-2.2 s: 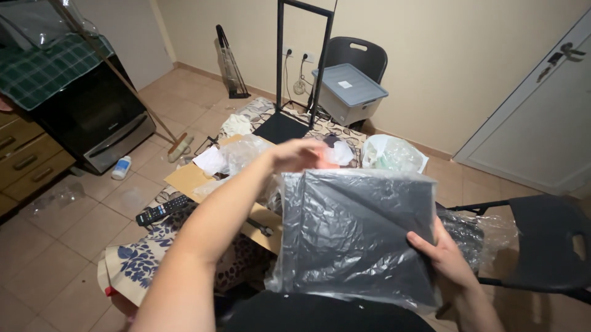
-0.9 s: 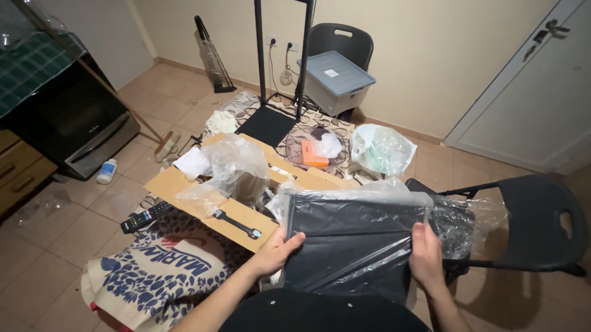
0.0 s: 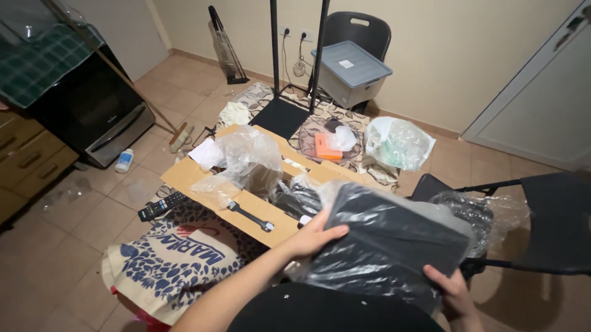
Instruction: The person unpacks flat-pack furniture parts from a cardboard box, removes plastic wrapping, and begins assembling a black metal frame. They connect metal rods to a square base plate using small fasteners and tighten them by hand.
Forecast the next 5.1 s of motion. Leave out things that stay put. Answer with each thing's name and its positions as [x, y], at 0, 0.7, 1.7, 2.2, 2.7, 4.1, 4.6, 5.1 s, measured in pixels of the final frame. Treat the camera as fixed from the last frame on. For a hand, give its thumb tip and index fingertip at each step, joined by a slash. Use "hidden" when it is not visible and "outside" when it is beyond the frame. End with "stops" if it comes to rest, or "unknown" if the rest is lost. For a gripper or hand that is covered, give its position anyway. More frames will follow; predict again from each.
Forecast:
plastic-wrapped black panel: [388, 247] [431, 266] [434, 245] hidden hidden hidden hidden hidden
plastic-wrapped black panel: [297, 200] [316, 218] [344, 187] [351, 224] [359, 222] [177, 243] [203, 248] [222, 249]
plastic-wrapped black panel: hidden [329, 205] hidden hidden hidden [314, 202] [312, 203] [323, 198]
left hand: [344, 231]/[342, 198] [287, 199]/[283, 199] [318, 110]/[322, 109] [342, 170]/[342, 168] [311, 166]/[299, 158] [147, 289]/[165, 283] [168, 284]/[175, 274] [183, 281]/[193, 276]
right hand: [431, 271]/[429, 253] [470, 322]/[469, 294] [444, 240]/[437, 233] [404, 231]/[401, 218] [429, 219]/[414, 211] [338, 220]/[337, 202] [331, 215]/[332, 204] [347, 205]/[346, 202]

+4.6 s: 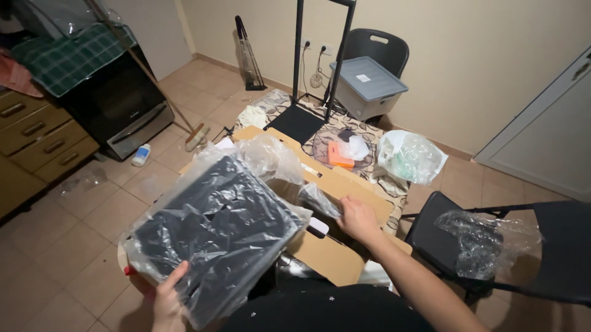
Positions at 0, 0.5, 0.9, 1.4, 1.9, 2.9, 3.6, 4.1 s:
plastic-wrapped black panel: [217, 235] [235, 238] [265, 203] [279, 187] [270, 205] hidden hidden hidden
plastic-wrapped black panel: [323, 205] [334, 201] [389, 189] [365, 192] [359, 210] [327, 228] [308, 234] [314, 235]
left hand: [181, 266]/[188, 258] [196, 265]/[205, 261] [236, 227]/[236, 218] [265, 208]/[269, 204] [279, 207]/[277, 195] [274, 226]/[279, 217] [261, 240]/[268, 248] [261, 245]/[267, 239]
right hand: [341, 216]/[343, 206] [357, 208]/[356, 205] [405, 180]/[401, 133] [408, 195]/[391, 185] [353, 146]/[363, 141] [316, 170]/[322, 164] [360, 231]/[365, 221] [364, 217]/[362, 208]

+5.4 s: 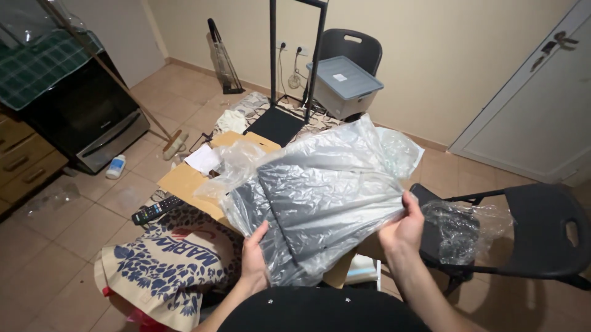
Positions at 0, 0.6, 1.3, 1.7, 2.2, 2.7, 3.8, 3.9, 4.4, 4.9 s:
plastic-wrapped black panel: [323, 198] [314, 226] [333, 235] [348, 206] [328, 179] [313, 185] [309, 228] [306, 230] [296, 231] [296, 221]
left hand: [265, 225]/[281, 226] [260, 236]/[273, 234] [302, 267]/[285, 239] [299, 240]/[296, 207] [294, 192]/[286, 172] [270, 210]/[262, 197] [257, 240]/[267, 225] [257, 240]/[266, 226] [265, 225]/[266, 221] [221, 179]/[220, 183]
right hand: [406, 195]/[400, 189] [372, 251]/[377, 218] [396, 212]/[378, 216] [378, 221]/[383, 209] [340, 205]/[356, 205] [324, 213]/[336, 199] [347, 265]/[344, 244] [344, 266]/[340, 250] [320, 271]/[324, 230] [324, 269]/[320, 243]

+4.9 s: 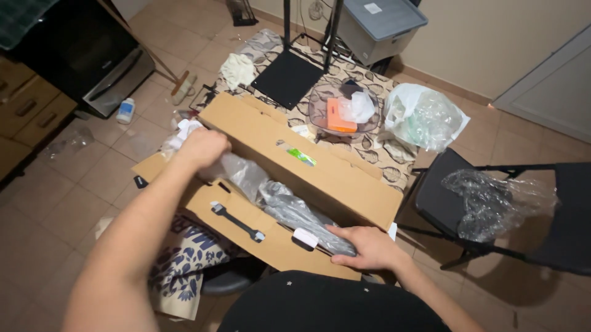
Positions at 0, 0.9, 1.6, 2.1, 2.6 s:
plastic-wrapped black panel: [305, 219] [289, 215] stops
long cardboard box: [277, 189] [277, 189] [277, 189] [277, 189] [260, 200]
clear plastic bag: [231, 168] [278, 113] [335, 181] [359, 183] [371, 197]
left hand: [223, 150]/[222, 154] [244, 64]/[241, 61] [306, 128]/[305, 122] [306, 131]/[307, 128] [243, 235]/[257, 200]
right hand: [335, 260]/[331, 227] [349, 211]/[350, 193] [371, 180]/[387, 156] [418, 180]/[435, 145] [323, 234]/[331, 194]

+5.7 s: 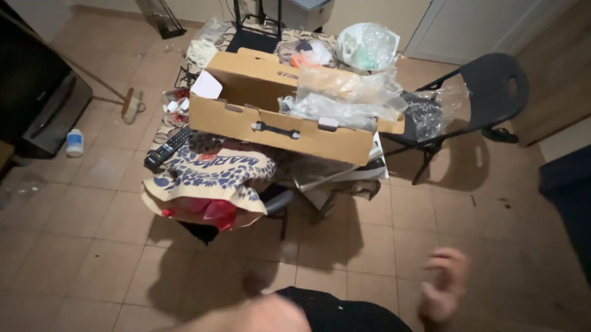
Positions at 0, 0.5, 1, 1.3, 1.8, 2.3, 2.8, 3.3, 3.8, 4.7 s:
black wire bracket: hidden hidden [217, 85] [217, 85] [217, 85] [246, 85] [262, 97] [259, 63] [255, 47] [254, 57]
black wire bracket: hidden hidden [233, 86] [233, 86] [233, 86] [262, 110] [259, 103] [253, 88] [244, 70] [247, 78]
right hand: [421, 291]/[424, 270] [240, 246]/[240, 237] [146, 222]/[142, 215] [158, 173]/[155, 162] [162, 110]/[176, 110] [250, 121]/[261, 136] [253, 114]/[266, 128] [246, 107]/[259, 115] [249, 91]/[256, 95] [248, 94]/[257, 97]

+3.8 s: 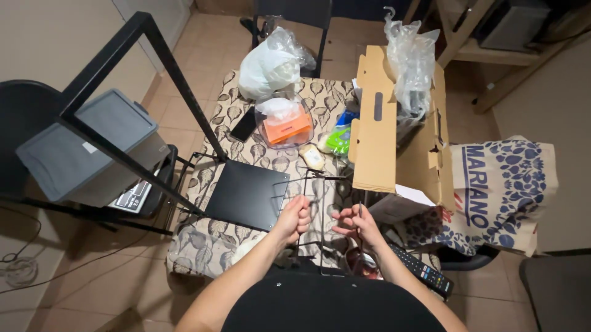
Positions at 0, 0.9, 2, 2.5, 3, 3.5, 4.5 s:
black wire bracket: [297, 210] [302, 214] [306, 210] [270, 176] [297, 169] [285, 155] [325, 161]
black wire bracket: [340, 221] [339, 221] [341, 210] [357, 196] [340, 184] [375, 183] [424, 193]
left hand: [301, 193]/[303, 205] [303, 200]/[303, 212] [314, 207]/[321, 202] [267, 153]/[277, 152] [296, 146]/[301, 153] [283, 132]/[284, 140] [316, 135]/[314, 150]
right hand: [351, 219]/[355, 210] [343, 223]/[343, 213] [351, 211]/[353, 194] [373, 203]/[375, 179] [360, 204]/[358, 168] [391, 205]/[389, 157] [407, 190]/[402, 145]

